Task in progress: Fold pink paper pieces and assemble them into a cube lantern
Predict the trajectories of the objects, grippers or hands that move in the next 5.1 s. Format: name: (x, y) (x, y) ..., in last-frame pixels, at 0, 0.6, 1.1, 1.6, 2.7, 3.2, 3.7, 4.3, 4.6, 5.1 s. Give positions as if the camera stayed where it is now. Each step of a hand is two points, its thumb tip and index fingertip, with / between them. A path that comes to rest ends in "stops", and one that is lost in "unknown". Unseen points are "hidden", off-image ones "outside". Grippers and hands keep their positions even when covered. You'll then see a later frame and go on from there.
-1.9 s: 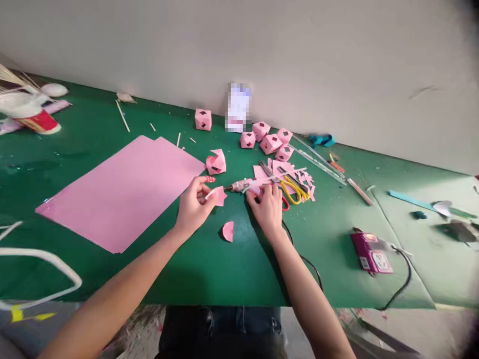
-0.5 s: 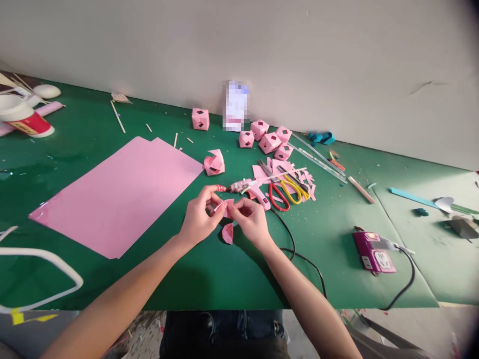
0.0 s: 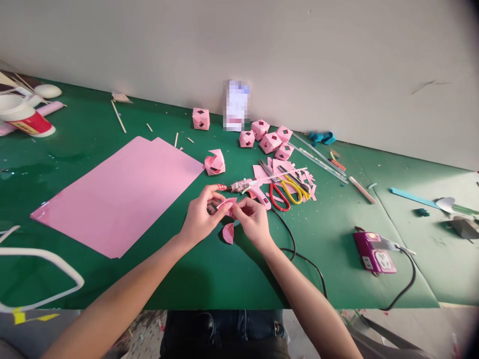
folded pink paper piece: (228, 205) (236, 200) (235, 200) (232, 196) (233, 201) (234, 203) (236, 207) (231, 204) (231, 210) (228, 208)
right hand: (227, 203)/(234, 212) (236, 198)/(238, 206) (234, 201)/(238, 196) (249, 195)/(244, 200) (264, 201)/(257, 200) (238, 203)/(235, 202) (247, 203)/(240, 202) (262, 198)/(254, 194) (237, 204)/(236, 202) (233, 205)/(233, 210)

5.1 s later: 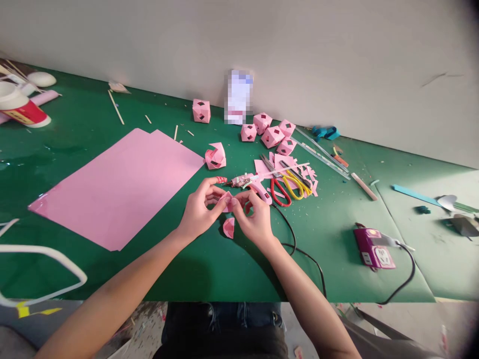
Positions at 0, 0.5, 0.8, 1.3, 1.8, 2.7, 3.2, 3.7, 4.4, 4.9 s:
folded pink paper piece: (228, 202) (220, 194) (213, 188) stops
left hand: (232, 197)/(224, 183) (227, 188)/(215, 182) (216, 183)/(205, 177) (214, 185)/(206, 178) (213, 186)/(205, 177) (216, 185)/(206, 178) stops
right hand: (233, 199)/(234, 204) (243, 189)/(241, 190) (241, 191)/(261, 186) (250, 191)/(264, 187) stops

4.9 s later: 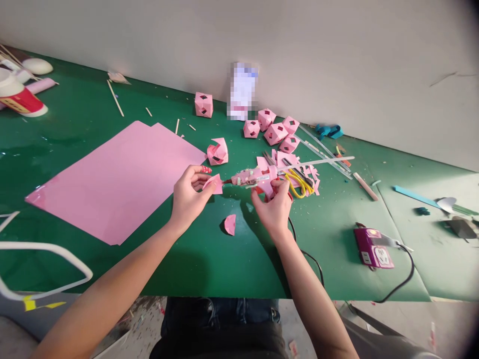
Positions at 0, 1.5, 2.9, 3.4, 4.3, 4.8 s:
folded pink paper piece: (214, 185) (218, 187) (234, 198) (237, 196) stops
left hand: (220, 182)/(209, 174) (224, 183)/(212, 173) (235, 194)/(227, 172) (234, 192)/(229, 175) (239, 202)/(230, 176) (237, 193)/(229, 173)
right hand: (253, 189)/(269, 187) (258, 180)/(267, 179) (235, 196)/(240, 203) (239, 195)/(245, 203) (242, 191)/(245, 194) (241, 193)/(244, 199)

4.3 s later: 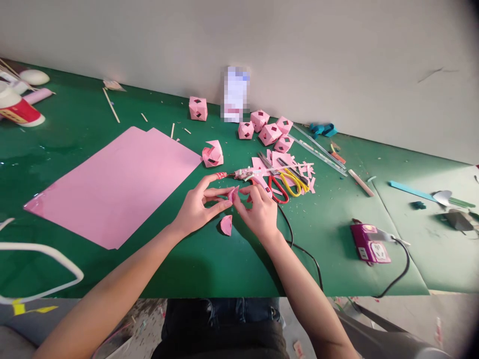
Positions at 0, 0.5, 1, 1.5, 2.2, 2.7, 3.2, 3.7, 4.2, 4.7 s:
folded pink paper piece: (234, 195) (232, 195) (230, 190) (226, 190) (228, 200) (222, 203) (222, 202) (225, 193) (229, 198) (233, 197)
left hand: (234, 202)/(225, 177) (231, 193)/(224, 174) (228, 191)/(221, 174) (223, 187)/(215, 170) (232, 202)/(226, 181) (228, 199)/(224, 182) (227, 196)/(221, 183) (225, 188)/(214, 178) (227, 190)/(219, 180) (230, 196)/(222, 181)
right hand: (237, 191)/(240, 195) (236, 193)/(239, 199) (242, 193)/(241, 199) (250, 183)/(235, 202) (230, 201)/(236, 210) (224, 204)/(233, 214) (224, 203)/(230, 213) (233, 194)/(228, 209) (229, 201)/(230, 210) (234, 198)/(231, 210)

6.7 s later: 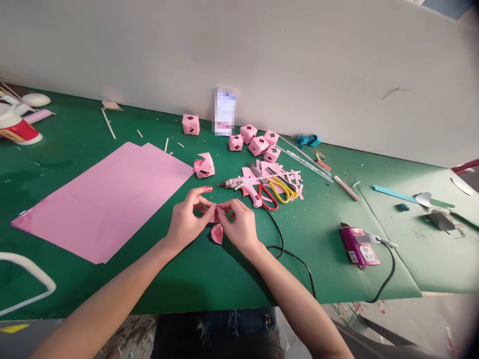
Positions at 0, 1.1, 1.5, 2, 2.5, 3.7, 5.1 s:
folded pink paper piece: (215, 214) (211, 207) (213, 206) (226, 204) (217, 209) (226, 202) (218, 208)
folded pink paper piece: (217, 234) (217, 234) (217, 234) (217, 234) (211, 227) (219, 206) (212, 211)
left hand: (215, 205)/(211, 192) (209, 196)/(199, 189) (209, 196)/(199, 188) (214, 208)/(209, 199) (214, 221)/(214, 212) (216, 206)/(214, 183) (219, 202)/(213, 191)
right hand: (218, 208)/(216, 212) (225, 196)/(211, 201) (216, 206)/(212, 205) (230, 196)/(225, 200) (220, 205)/(214, 203) (228, 206)/(228, 204) (226, 197)/(220, 208)

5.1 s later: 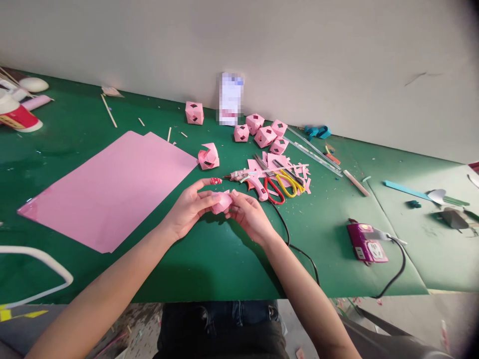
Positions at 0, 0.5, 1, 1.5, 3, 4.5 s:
folded pink paper piece: (218, 204) (215, 199) (221, 210) (224, 211) (216, 200) (204, 189)
left hand: (225, 195)/(217, 183) (221, 193)/(212, 178) (228, 215)/(220, 184) (228, 208)/(223, 187) (220, 195)/(209, 179) (203, 190)/(192, 179)
right hand: (232, 190)/(226, 201) (220, 204)/(227, 207) (226, 204)/(228, 207) (229, 204)/(231, 209) (218, 201)/(226, 193) (247, 190)/(260, 185)

